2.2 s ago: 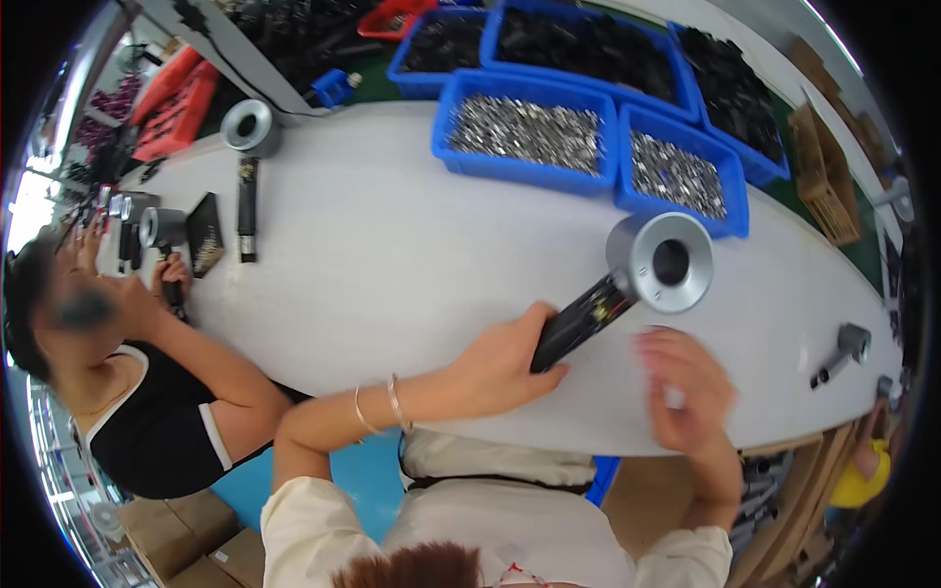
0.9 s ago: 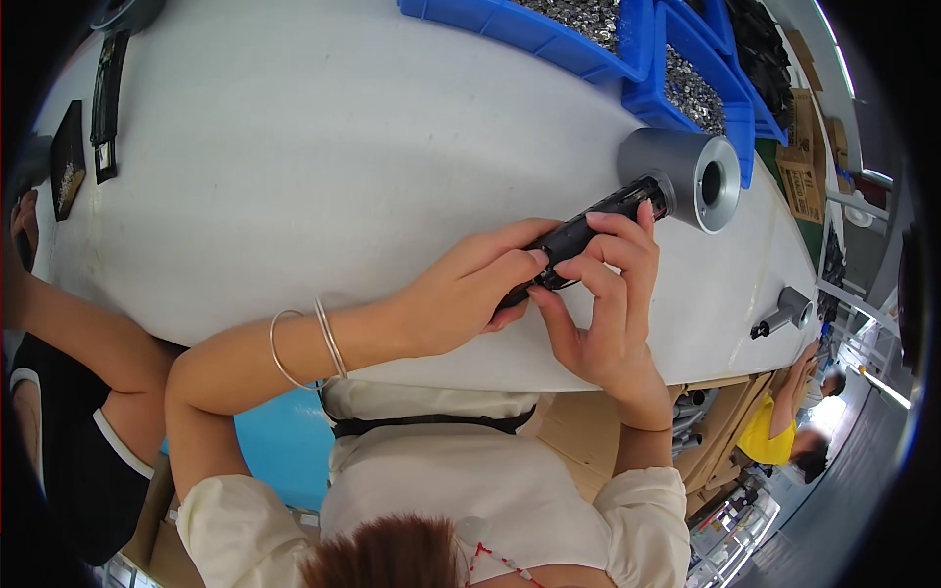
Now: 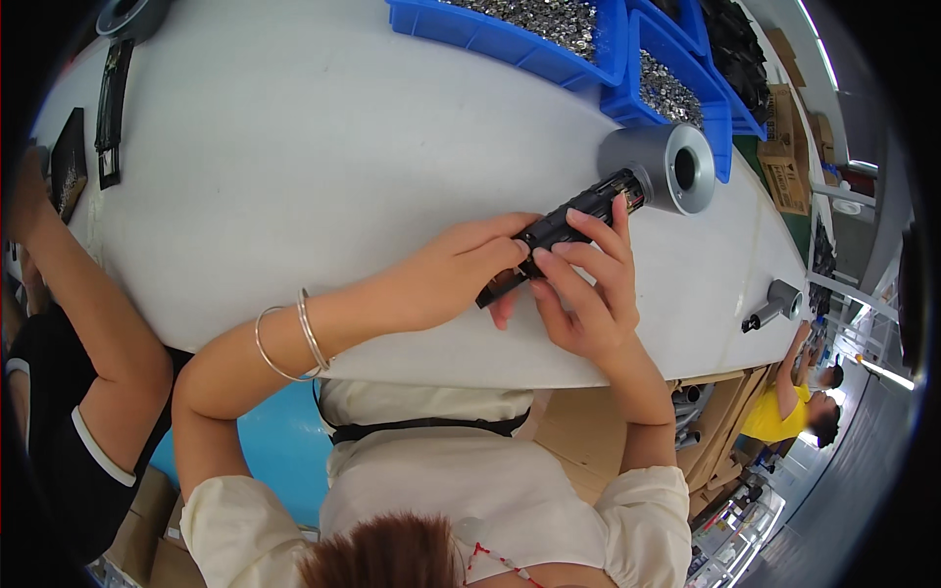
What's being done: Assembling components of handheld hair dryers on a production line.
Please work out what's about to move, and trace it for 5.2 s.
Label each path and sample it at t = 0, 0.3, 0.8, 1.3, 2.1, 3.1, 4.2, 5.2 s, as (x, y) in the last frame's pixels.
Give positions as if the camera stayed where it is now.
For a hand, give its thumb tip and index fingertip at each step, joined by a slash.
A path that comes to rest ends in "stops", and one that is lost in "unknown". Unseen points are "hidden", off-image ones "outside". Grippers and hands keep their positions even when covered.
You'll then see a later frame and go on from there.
silver hair dryer body: (617, 194) (619, 193) (612, 197) (615, 203) (562, 169) (696, 35) (544, 186) (500, 155)
gray handle sleeve: hidden hidden hidden hidden hidden (608, 227) (526, 342) (454, 296)
left hand: (514, 246)/(552, 234) (539, 251)/(538, 269) (515, 297)/(535, 216) (518, 293)/(540, 225) (490, 252)/(497, 214) (670, 246)/(670, 88) outside (491, 193)/(499, 171)
right hand: (534, 270)/(537, 259) (550, 278)/(553, 280) (556, 286)/(568, 289) (535, 283)/(547, 277) (696, 402)/(711, 404) (561, 249)/(609, 184) (480, 338)/(499, 280) (667, 1)/outside

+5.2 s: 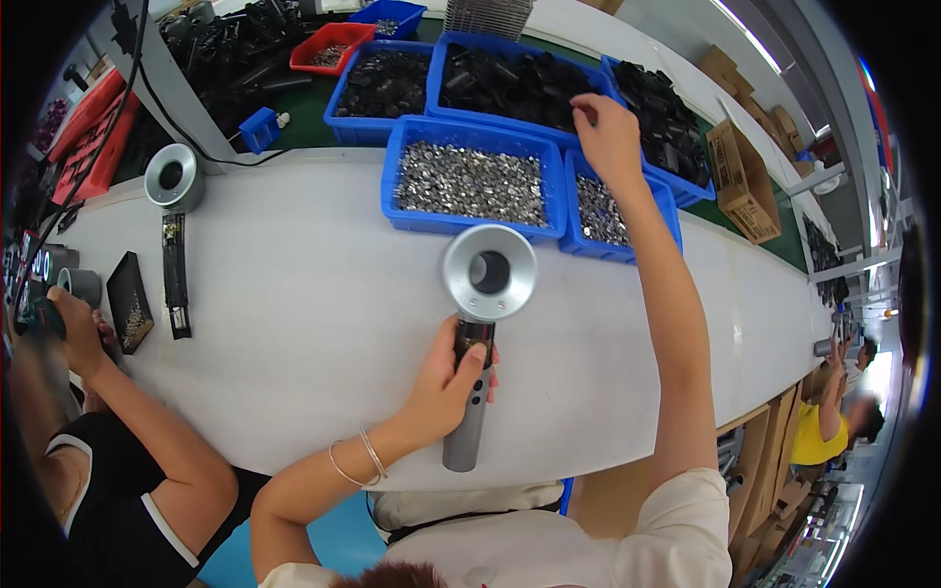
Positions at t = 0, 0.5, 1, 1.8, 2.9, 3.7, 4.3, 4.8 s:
silver hair dryer body: (479, 312) (477, 299) (474, 298) (478, 296) (487, 297) (480, 293) (475, 286) (442, 393)
gray handle sleeve: (466, 419) (468, 406) (463, 414) (476, 416) (476, 413) (474, 411) (510, 372) (523, 438)
black curved switch cover: hidden hidden (614, 169) (477, 320) (485, 323) (476, 320) (486, 317) (485, 406)
small black switch piece: hidden hidden hidden hidden (398, 77) (482, 326) (497, 322) hidden
left hand: (477, 343)/(482, 322) (480, 334)/(488, 321) (475, 328)/(484, 316) (479, 327)/(490, 304) (498, 336)/(493, 307) (480, 330)/(491, 312) (442, 334)/(438, 288) (304, 350)/(437, 290)
right hand: (582, 119)/(581, 109) (559, 72)/(562, 65) (609, 141)/(607, 104) (515, 370)/(503, 329) (405, 84)/(400, 83) (498, 337)/(491, 320) (484, 403)/(486, 338) (508, 458)/(480, 424)

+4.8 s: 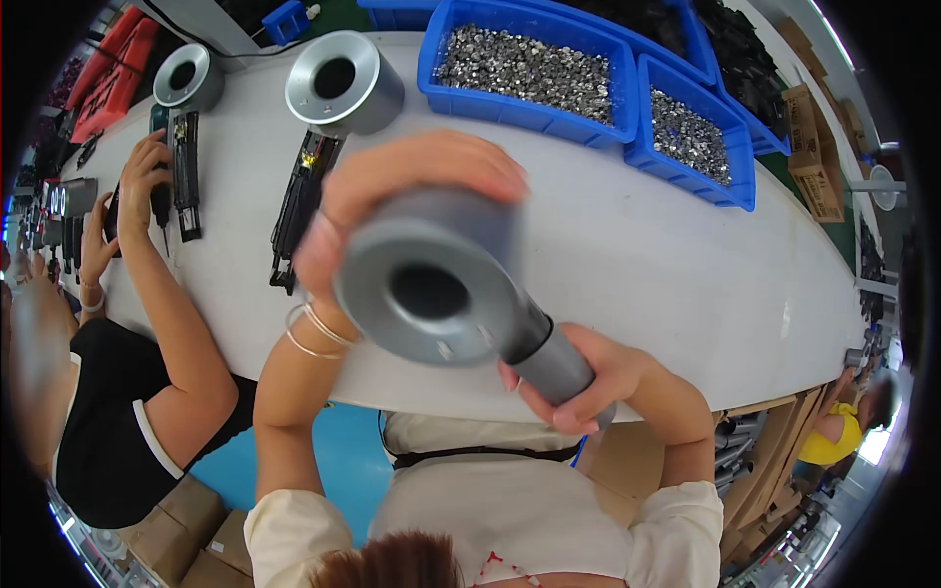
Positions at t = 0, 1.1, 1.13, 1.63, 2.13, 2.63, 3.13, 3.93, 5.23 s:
silver hair dryer body: (478, 309) (499, 253) (504, 249) (502, 248) (502, 244) (514, 242) (507, 250) (517, 228) (524, 251)
gray handle sleeve: (562, 376) (508, 321) (511, 318) (519, 319) (511, 326) (513, 315) (530, 321) (553, 294) (562, 303)
small silver button: hidden (538, 90) (545, 87) (629, 204) (520, 272) (526, 266) (529, 261) (536, 251) (543, 264)
small silver button: hidden hidden hidden hidden hidden hidden hidden (653, 124) (601, 270)
left hand: (297, 233)/(486, 179) (495, 181)/(518, 148) (498, 182)/(520, 148) (503, 185)/(529, 144) (496, 177)/(517, 141) (535, 186)/(552, 152) (497, 191)/(519, 158) (472, 167)/(489, 145) (496, 188)/(507, 158)
right hand: (541, 398)/(515, 353) (542, 75)/(539, 62) (542, 79)/(540, 68) (619, 175)/(611, 157) (523, 277)/(516, 264) (551, 295)/(536, 269) (541, 271)/(520, 267) (644, 138)/(644, 131) (598, 274)/(593, 260)

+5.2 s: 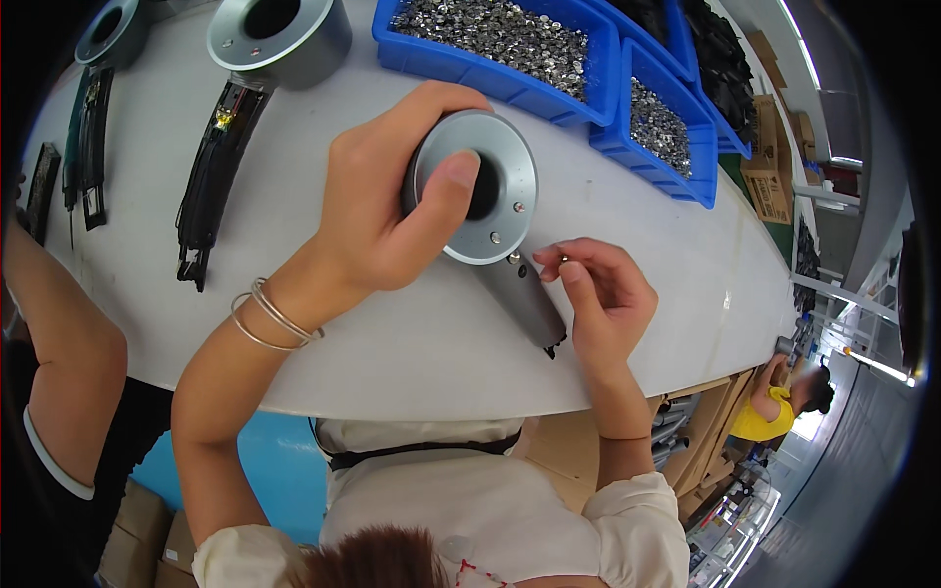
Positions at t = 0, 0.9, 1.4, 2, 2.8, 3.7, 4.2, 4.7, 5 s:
silver hair dryer body: (493, 243) (503, 244) (712, 243) (764, 279) (763, 293) stops
silver hair dryer body: (247, 88) (247, 88) (247, 88) (271, 154) (611, 236) (604, 234) (604, 232) (605, 234) (596, 237)
gray handle sleeve: (526, 301) (529, 300) (693, 297) (747, 295) (752, 306) stops
small silver button: (563, 260) (528, 276) hidden hidden hidden hidden hidden hidden hidden
left hand: (462, 160)/(477, 124) (485, 197)/(491, 139) (352, 178)/(285, 59) (281, 288)/(253, 254) (509, 312)/(520, 325) (500, 293)/(510, 318) (498, 284)/(517, 303) (507, 314)/(513, 263) (493, 335)/(511, 266)
right hand: (559, 264)/(555, 248) (523, 279)/(511, 243) (713, 297)/(692, 262) (758, 283)/(757, 295) (540, 303)/(539, 298) (504, 315)/(521, 303) (513, 317)/(526, 305) (534, 317)/(545, 318) (518, 320)/(530, 317)

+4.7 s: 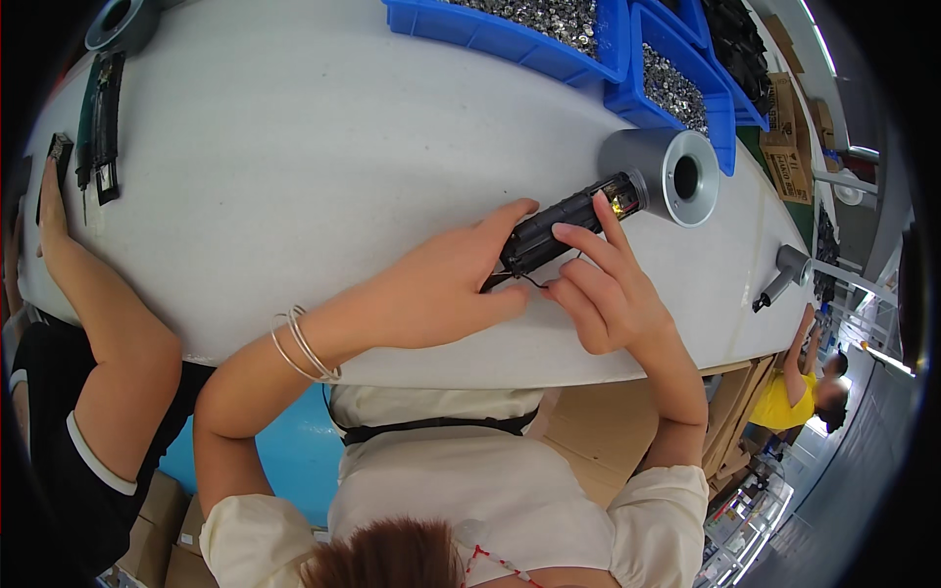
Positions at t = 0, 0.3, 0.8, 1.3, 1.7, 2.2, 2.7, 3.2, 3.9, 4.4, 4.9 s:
silver hair dryer body: (625, 194) (615, 197) (578, 175) (613, 198) (754, 156) outside (424, 85) (447, 104) (496, 143) (469, 136) (499, 136)
gray handle sleeve: hidden hidden hidden hidden (728, 399) (561, 222) (517, 286) (504, 265) (510, 302) (492, 273) (480, 269)
left hand: (525, 273)/(531, 223) (510, 297)/(529, 227) (480, 252)/(487, 216) (544, 297)/(532, 229) (634, 343)/(615, 215) (629, 132)/(612, 43) outside outside outside outside (499, 165)/(513, 133)
right hand: (553, 279)/(564, 281) (536, 281)/(549, 278) (655, 323)/(677, 330) (664, 386)/(670, 399) (746, 408)/(749, 402) (512, 235)/(566, 144) (480, 279)/(493, 214) (470, 283)/(477, 224) (468, 342)/(457, 273) (450, 285)/(476, 221) (451, 268)/(494, 182)

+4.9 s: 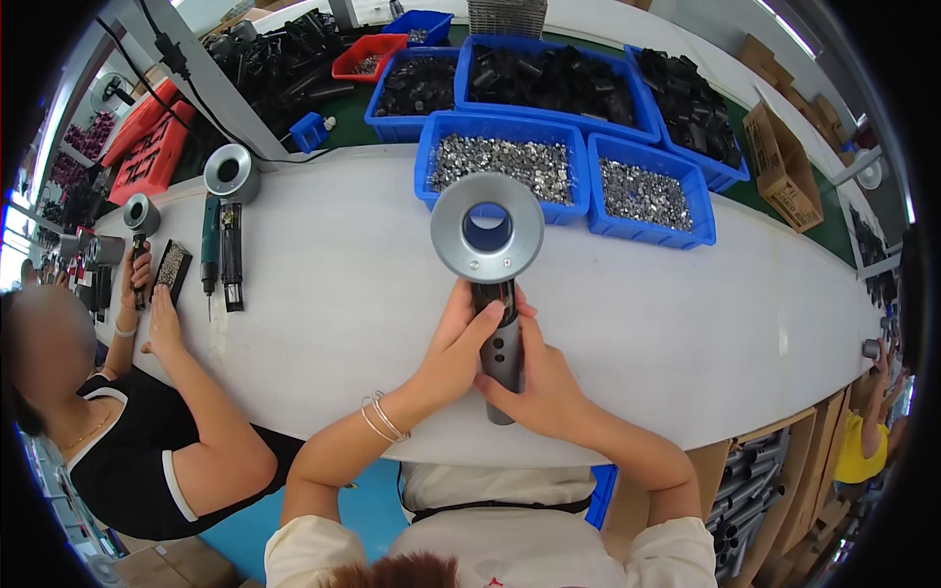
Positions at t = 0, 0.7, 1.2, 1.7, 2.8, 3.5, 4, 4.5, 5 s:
silver hair dryer body: (493, 279) (515, 295) (511, 280) (518, 269) (512, 287) (533, 288) (526, 276) (524, 281) (476, 300)
gray handle sleeve: (501, 367) (496, 401) (495, 387) (513, 379) (508, 393) (519, 396) (511, 389) (515, 387) (517, 363)
black curved switch cover: hidden hidden (594, 152) (545, 294) (511, 309) (532, 309) (523, 298) (517, 303) (489, 319)
small black switch piece: hidden hidden hidden hidden hidden (427, 103) (430, 71) (524, 289) (494, 323)
left hand: (498, 297)/(510, 273) (514, 319)/(519, 302) (509, 304)/(516, 289) (491, 296)/(519, 287) (517, 314)/(523, 293) (538, 317)/(532, 291) (534, 316)/(536, 297) (525, 316)/(527, 289) (477, 329)/(502, 285)
right hand: (483, 369)/(510, 308) (626, 102)/(627, 97) (604, 126)/(603, 112) (556, 327)/(545, 310) (556, 321)/(558, 301) (436, 100)/(432, 94) (431, 75)/(434, 72) (542, 320)/(530, 294) (500, 378)/(528, 289)

